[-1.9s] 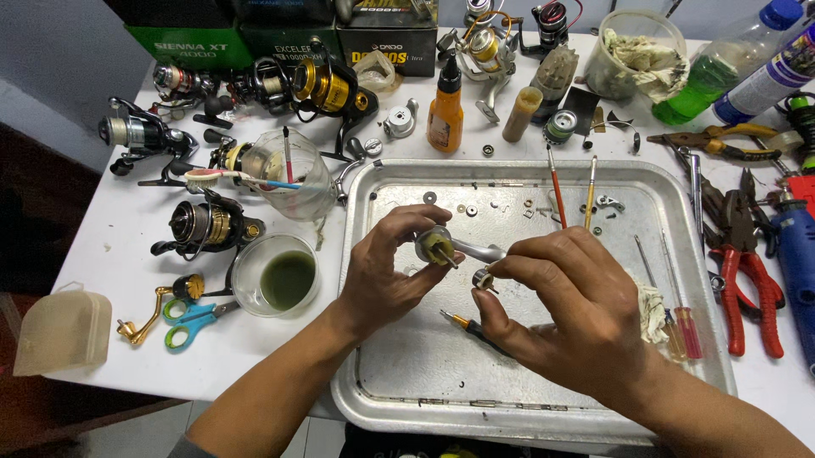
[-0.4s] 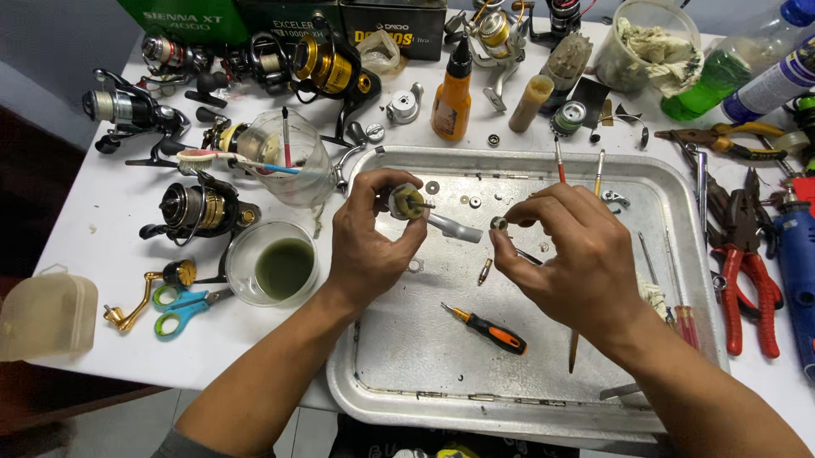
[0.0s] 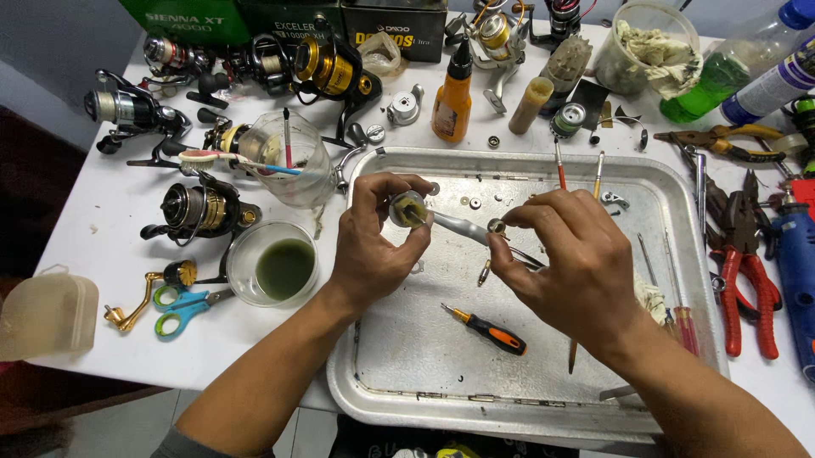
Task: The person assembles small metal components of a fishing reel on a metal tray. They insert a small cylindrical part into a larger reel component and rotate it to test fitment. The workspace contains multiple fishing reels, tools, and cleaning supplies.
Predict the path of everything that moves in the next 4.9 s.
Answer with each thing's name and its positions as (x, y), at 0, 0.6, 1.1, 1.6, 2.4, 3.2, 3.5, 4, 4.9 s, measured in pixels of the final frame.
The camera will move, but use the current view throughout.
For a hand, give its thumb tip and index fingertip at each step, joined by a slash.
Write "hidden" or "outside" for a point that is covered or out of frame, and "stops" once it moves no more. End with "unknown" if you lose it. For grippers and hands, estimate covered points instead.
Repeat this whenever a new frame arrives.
silver fishing reel body: (410, 210) (430, 222) (399, 212) (404, 217) (443, 274) (462, 270) (438, 259) (414, 244) (419, 248)
small metal bearing ring: (497, 226) (491, 241) (480, 234) (459, 263) (497, 227) (504, 231) (498, 237) (483, 256) (486, 258)
small cylindrical pinion gear: (484, 272) (484, 272) (484, 272) (484, 272) (484, 272) (500, 275) (477, 258) (456, 239) (478, 238)
left hand: (428, 220)/(405, 190) (440, 227)/(440, 196) (404, 221)/(416, 188) (409, 230)/(425, 196) (466, 289)/(463, 274) (476, 281)/(471, 269) (456, 269)/(447, 255) (445, 250)/(434, 242) (463, 257)/(451, 240)
right hand: (489, 229)/(511, 222) (482, 244)/(508, 237) (484, 236)/(489, 226) (461, 265)/(470, 254) (504, 233)/(511, 227) (506, 238)/(515, 231) (500, 241)/(506, 237) (480, 261)/(492, 253) (489, 239)/(483, 230)

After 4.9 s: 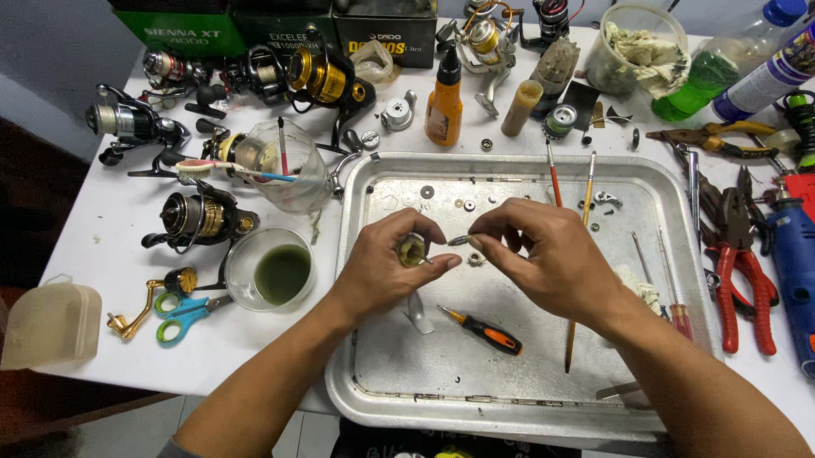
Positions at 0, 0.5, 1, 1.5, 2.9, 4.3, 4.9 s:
silver fishing reel body: (410, 252) (418, 246) (418, 247) (419, 246) (436, 262) (444, 265) (424, 268)
small cylindrical pinion gear: (460, 240) (459, 252) (454, 254) (446, 256) hidden hidden hidden
left hand: (453, 259)/(441, 243) (439, 251)/(439, 238) (441, 250)/(440, 236) (442, 249)/(441, 229) (451, 276)/(458, 252) (455, 266)/(464, 248) (440, 294)/(449, 267)
right hand: (477, 241)/(472, 233) (468, 258)/(477, 249) (462, 257)/(473, 251) (455, 262)/(464, 252) (449, 267)/(450, 261) (456, 264)/(462, 270) (470, 267)/(468, 249)

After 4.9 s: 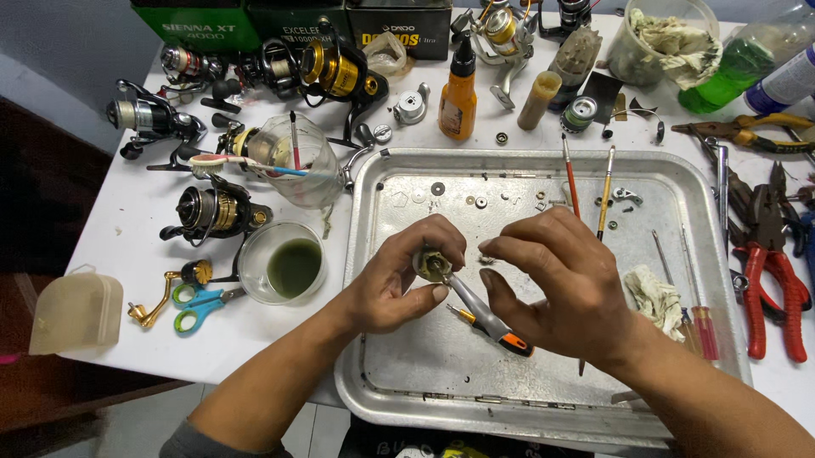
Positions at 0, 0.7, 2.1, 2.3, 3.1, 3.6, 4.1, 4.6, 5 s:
silver fishing reel body: (434, 266) (410, 231) (434, 242) (444, 249) (452, 253) (454, 256) (454, 256) (447, 254) (444, 257)
small metal bearing ring: (486, 258) (486, 258) (501, 243) (497, 257) (484, 258) (475, 256) (470, 256) (460, 254) (457, 259)
left hand: (450, 293)/(460, 265) (426, 248)/(432, 220) (436, 255)/(452, 230) (445, 264)/(464, 237) (453, 269)/(470, 238) (458, 272)/(474, 238) (460, 273)/(473, 240) (456, 270)/(459, 229) (453, 264)/(451, 233)
right hand: (482, 266)/(480, 247) (500, 237)/(497, 225) (496, 251)/(504, 232) (491, 265)/(499, 245) (478, 267)/(488, 248) (467, 266)/(480, 246) (463, 266)/(473, 244) (456, 262)/(467, 242) (455, 267)/(464, 247)

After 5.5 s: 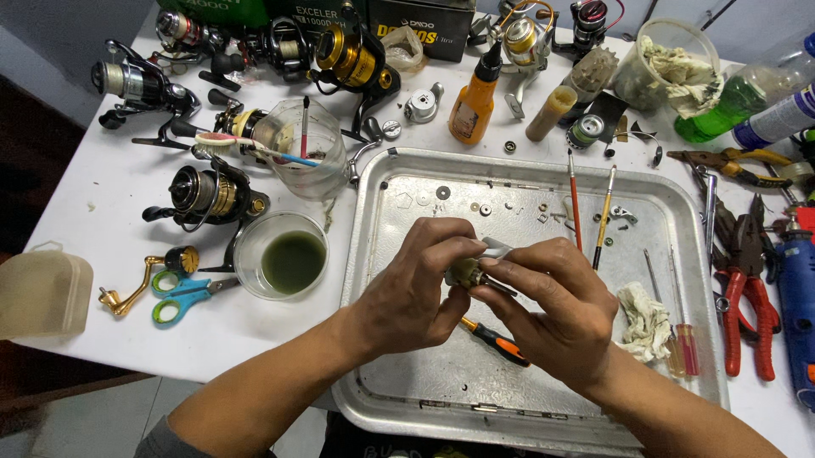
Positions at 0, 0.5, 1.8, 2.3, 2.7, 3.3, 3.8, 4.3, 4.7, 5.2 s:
small metal bearing ring: (478, 277) (479, 286) (464, 263) stops
left hand: (464, 279)/(475, 246) (464, 280)/(477, 259) (462, 284)/(475, 251) (468, 285)/(479, 256) stops
right hand: (475, 287)/(489, 264) (475, 296)/(494, 267) (481, 282)/(490, 270) (482, 283)/(486, 276) (484, 282)/(491, 274) (485, 281)/(493, 275) (487, 281)/(494, 281) (480, 283)/(487, 275) stops

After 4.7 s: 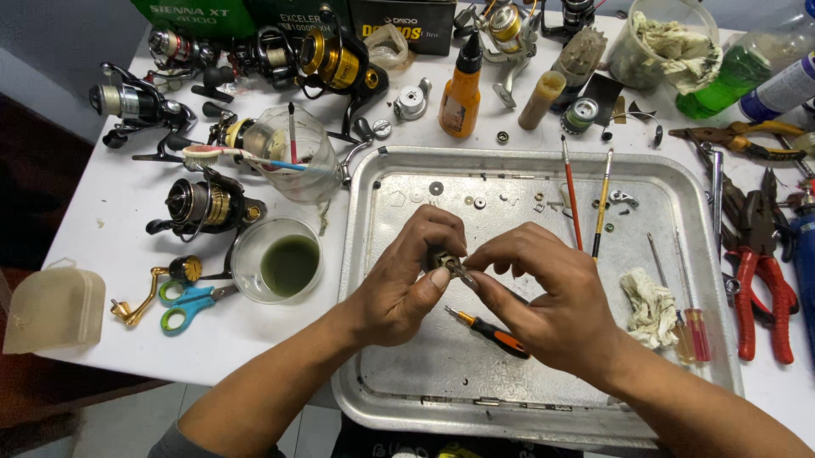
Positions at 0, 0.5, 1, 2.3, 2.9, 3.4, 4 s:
silver fishing reel body: (442, 260) (442, 260) (424, 240) (431, 239) (428, 242) stops
metal tweezers: hidden hidden (542, 266) (504, 256) (507, 237) (507, 245) (507, 256)
left hand: (444, 272)/(461, 258) (444, 269)/(461, 255) (424, 247)/(440, 230) (429, 246)/(448, 233) (426, 247)/(446, 235) (427, 248)/(448, 233) (430, 252)/(450, 240)
right hand: (466, 278)/(470, 268) (472, 277)/(472, 265) (553, 212)/(555, 186) (502, 273)/(490, 247) (505, 252)/(498, 230) (507, 268)/(507, 261) (490, 268)/(483, 252)

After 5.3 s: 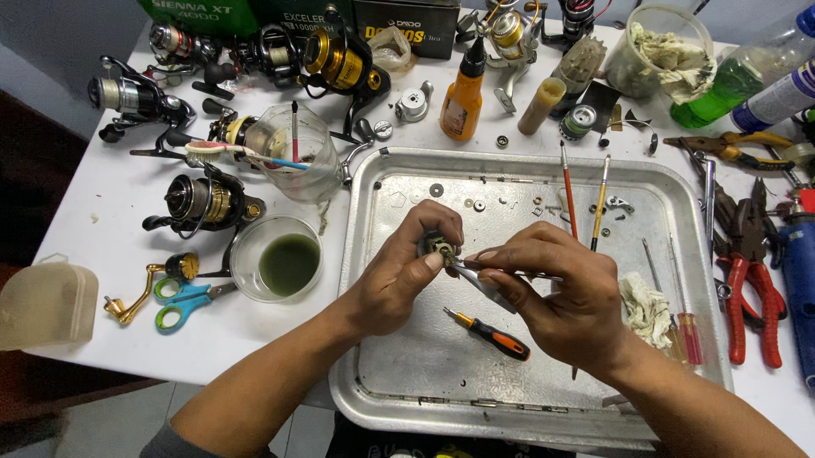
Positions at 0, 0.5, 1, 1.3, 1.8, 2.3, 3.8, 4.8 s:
metal tweezers: (507, 268) (502, 279) (499, 279) (499, 279) (504, 284) (506, 273) (506, 291) (502, 300)
left hand: (436, 258)/(455, 245) (439, 257)/(457, 245) (439, 254)/(458, 246) (437, 256)/(457, 245) (435, 257)/(456, 250) (439, 259)/(459, 248) (446, 262)/(464, 258) (445, 266)/(465, 261)
right hand: (482, 277)/(481, 260) (473, 287)/(480, 269) (477, 282)/(482, 268) (476, 281)/(482, 266) (479, 284)/(480, 269) (484, 278)/(480, 262) (480, 293)/(484, 279) (474, 301)/(480, 290)

